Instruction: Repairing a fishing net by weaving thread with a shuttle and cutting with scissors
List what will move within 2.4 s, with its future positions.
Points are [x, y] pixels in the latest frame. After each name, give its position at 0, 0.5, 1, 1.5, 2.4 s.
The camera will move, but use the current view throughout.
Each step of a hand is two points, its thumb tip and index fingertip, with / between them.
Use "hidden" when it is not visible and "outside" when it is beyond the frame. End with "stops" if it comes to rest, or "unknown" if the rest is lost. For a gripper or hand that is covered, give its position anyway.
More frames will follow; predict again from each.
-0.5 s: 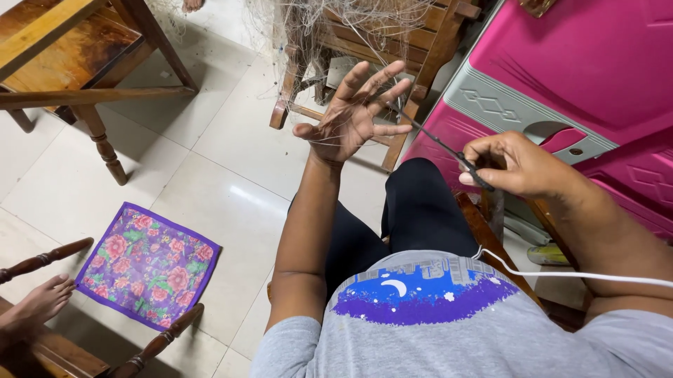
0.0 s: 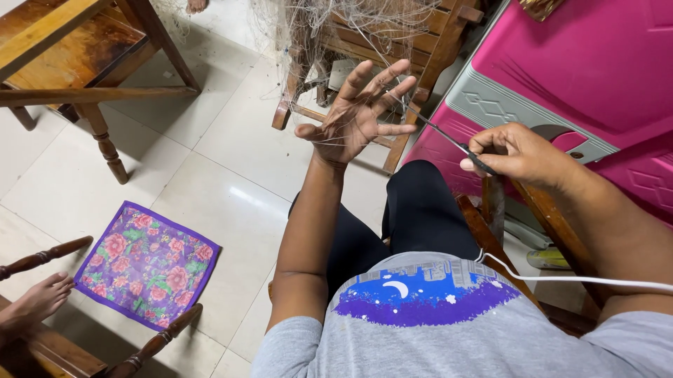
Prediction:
black-handled scissors: [461, 148] [455, 137] [450, 133] [446, 129] [492, 119]
right hand: [461, 166]/[489, 169] [456, 157]/[485, 164] [454, 155]/[490, 158] [458, 151]/[491, 154] [521, 144]/[532, 137]

